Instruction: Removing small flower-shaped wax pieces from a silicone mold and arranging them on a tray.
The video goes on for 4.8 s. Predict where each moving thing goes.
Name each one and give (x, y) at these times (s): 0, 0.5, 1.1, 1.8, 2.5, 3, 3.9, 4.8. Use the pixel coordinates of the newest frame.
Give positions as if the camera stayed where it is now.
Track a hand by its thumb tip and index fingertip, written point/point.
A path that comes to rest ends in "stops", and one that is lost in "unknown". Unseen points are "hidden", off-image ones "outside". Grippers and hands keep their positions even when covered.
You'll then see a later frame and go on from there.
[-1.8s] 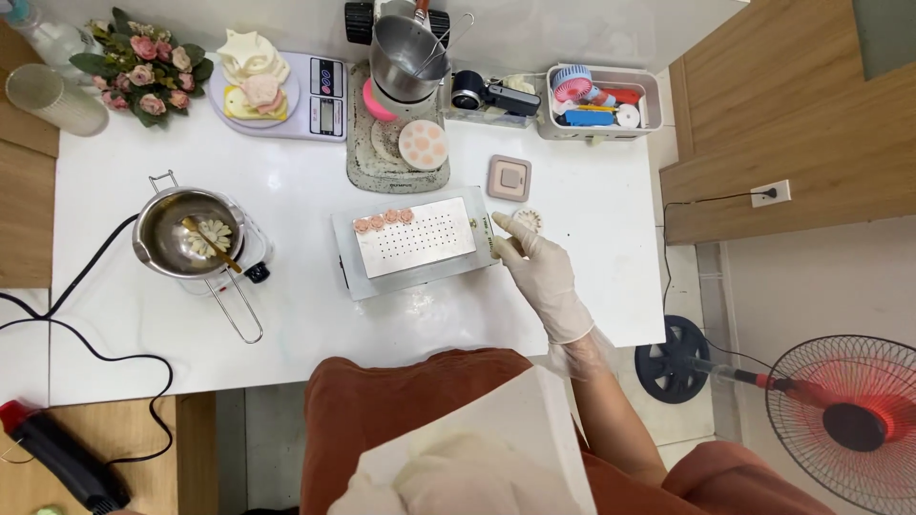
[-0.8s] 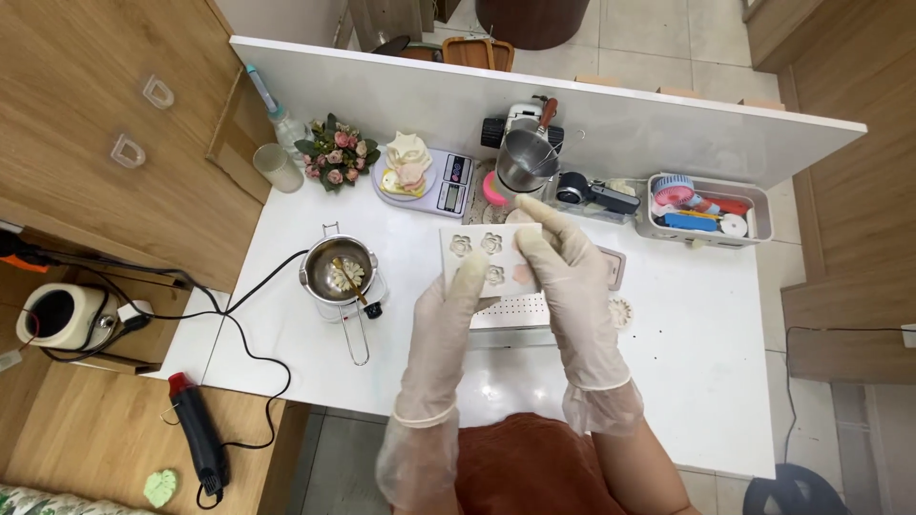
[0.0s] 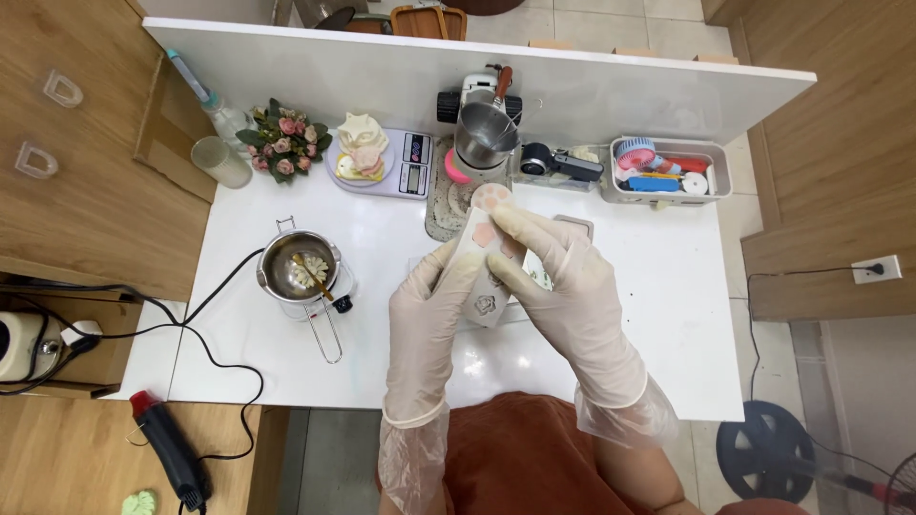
translucent silicone flower mold: (484, 269) (517, 272) (566, 265) (521, 248) (424, 297) (420, 294) (423, 295) (377, 285)
pink wax flower: (491, 205) (539, 231) (601, 226) (598, 202) (487, 246) (487, 249) (484, 248) (483, 239)
pink wax flower: (484, 233) hidden hidden (544, 234) (440, 284) (436, 280) (439, 280) (393, 269)
left hand: (469, 259)/(468, 238) (518, 264)/(518, 240) (560, 264)/(561, 236) (507, 237)/(509, 222) (406, 289)/(410, 283) (403, 286)/(406, 279) (406, 286)/(408, 281) (361, 281)/(360, 268)
right hand: (494, 259)/(501, 208) (523, 255)/(539, 212) (576, 234)/(606, 210) (611, 197)/(589, 210) (486, 239)/(483, 251) (498, 258)/(498, 240) (491, 258)/(492, 239) (479, 392)/(475, 358)

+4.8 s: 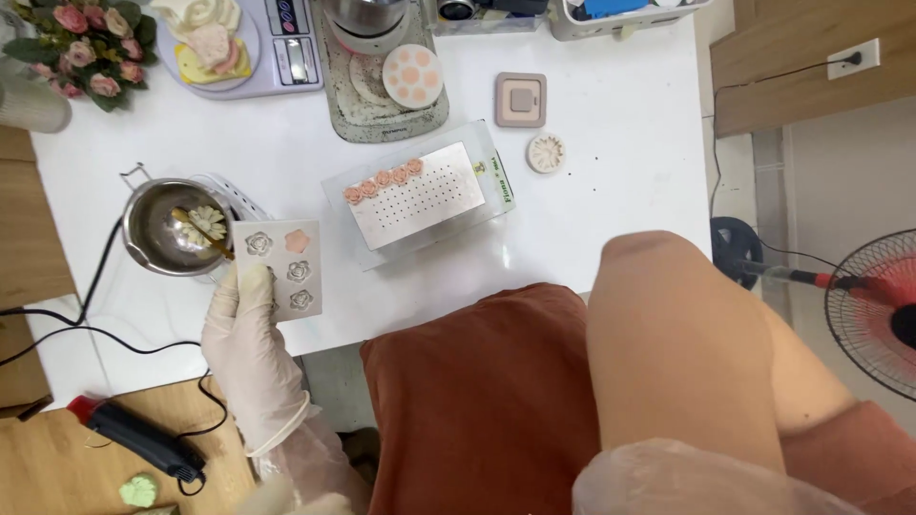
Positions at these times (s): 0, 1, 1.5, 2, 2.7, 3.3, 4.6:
translucent silicone flower mold: (279, 267) (374, 301) (388, 307) (401, 291) (400, 288) (396, 289) (405, 285)
pink wax flower: (296, 240) (391, 294) (399, 318) (412, 303) (411, 298) (406, 299) (414, 296)
left hand: (253, 272)/(250, 248) (322, 282)/(364, 270) (368, 254)/(334, 214) (383, 237)/(343, 196) stops
right hand: (429, 399)/(420, 348) (471, 284)/(461, 255) (402, 223)/(388, 165) (377, 209)/(360, 166) (365, 200)/(363, 176) stops

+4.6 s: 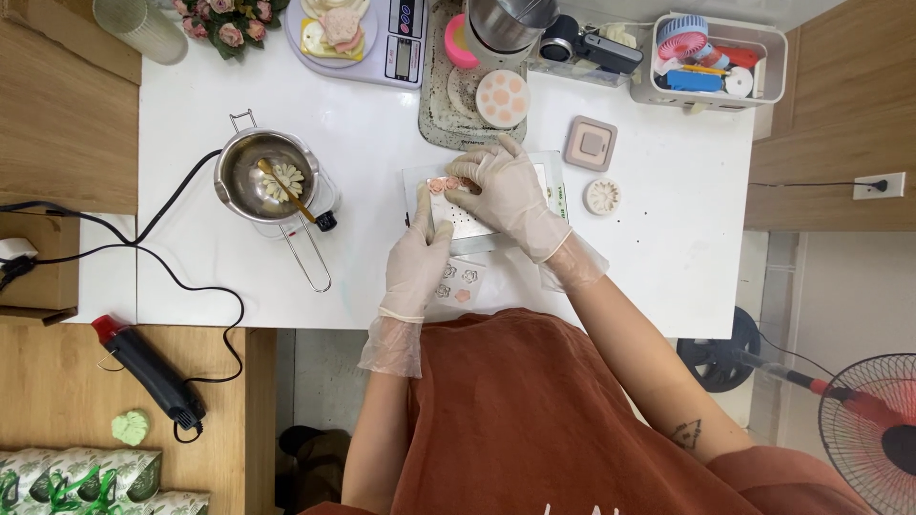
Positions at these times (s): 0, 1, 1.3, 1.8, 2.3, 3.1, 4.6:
translucent silicone flower mold: (458, 282) (460, 284) (458, 283) (460, 284) (450, 268) stops
pink wax flower: (464, 295) (465, 297) (464, 296) (465, 297) (455, 280) stops
left hand: (449, 227)/(420, 183) (450, 228)/(420, 187) (449, 228)/(419, 186) (450, 229)/(421, 185) (439, 216)/(413, 172) (439, 213)/(426, 165) (440, 211)/(419, 164)
right hand: (450, 197)/(451, 171) (461, 200)/(461, 161) stops

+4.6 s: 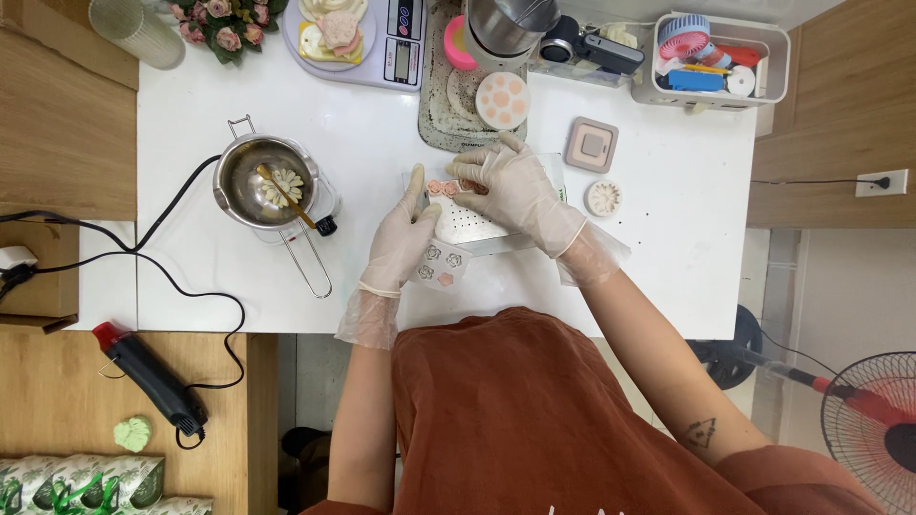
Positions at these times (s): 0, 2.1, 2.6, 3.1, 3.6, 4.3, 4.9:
translucent silicone flower mold: (441, 265) hidden hidden hidden (505, 337) (444, 300) (439, 293)
pink wax flower: (445, 279) hidden hidden hidden (519, 345) (453, 312) (445, 305)
left hand: (436, 212)/(415, 165) (398, 230)/(370, 208) unknown
right hand: (458, 201)/(453, 171) (664, 241)/(670, 215) (671, 214)/(670, 194) (663, 241)/(659, 221) (624, 233)/(628, 197) (464, 196)/(467, 163) (456, 192)/(458, 174)

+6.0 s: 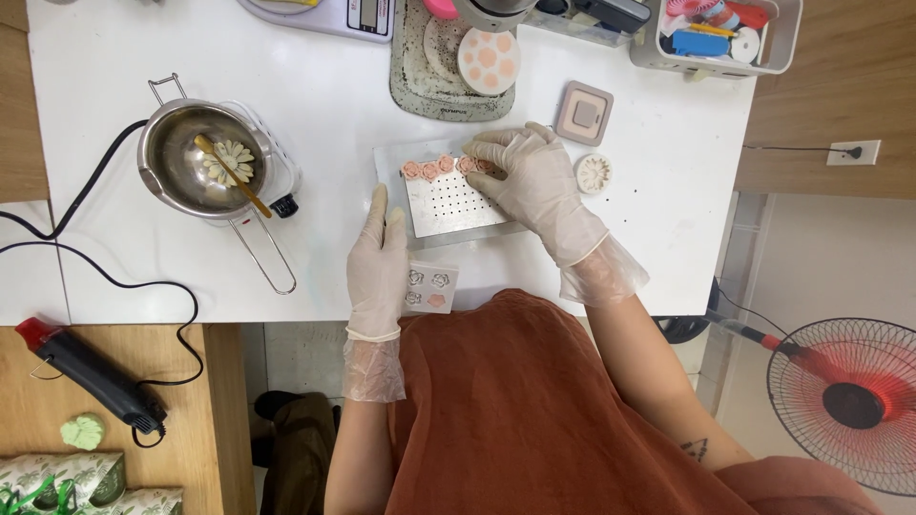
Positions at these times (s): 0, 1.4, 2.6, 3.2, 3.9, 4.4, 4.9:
right hand: (471, 179)/(470, 150) (466, 176)/(468, 147) (488, 182)/(491, 136) (488, 173)/(489, 141) (484, 168)/(485, 142) stops

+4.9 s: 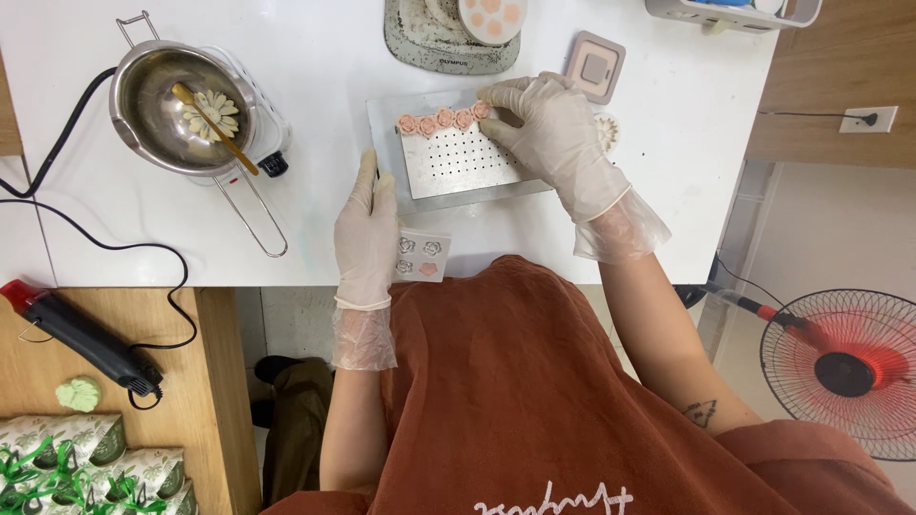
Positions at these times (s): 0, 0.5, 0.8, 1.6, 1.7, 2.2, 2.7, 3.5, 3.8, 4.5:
translucent silicone flower mold: (419, 256) (420, 255) (420, 254) (410, 262) (410, 259) (522, 168) (703, 259) (787, 323) (769, 335) (640, 345)
pink wax flower: (428, 269) (429, 267) (429, 267) (422, 276) (425, 273) (544, 192) (630, 216) (842, 276) (779, 289) (685, 336)
left hand: (387, 179)/(367, 150) (388, 177)/(369, 148) (388, 177)/(369, 148) (371, 179)/(359, 150) (366, 176)/(359, 146) (436, 20)/outside (764, 200)/(722, 191) (770, 268)/(750, 235) (713, 227)/(722, 230) (572, 260)/(596, 271)
right hand: (484, 125)/(485, 96) (486, 125)/(487, 95) (486, 126)/(486, 96) (520, 126)/(532, 88) (542, 137)/(553, 103) (544, 210)/(525, 166) (765, 201)/(750, 179) (797, 334)/outside (779, 340)/outside (633, 347)/(753, 307)

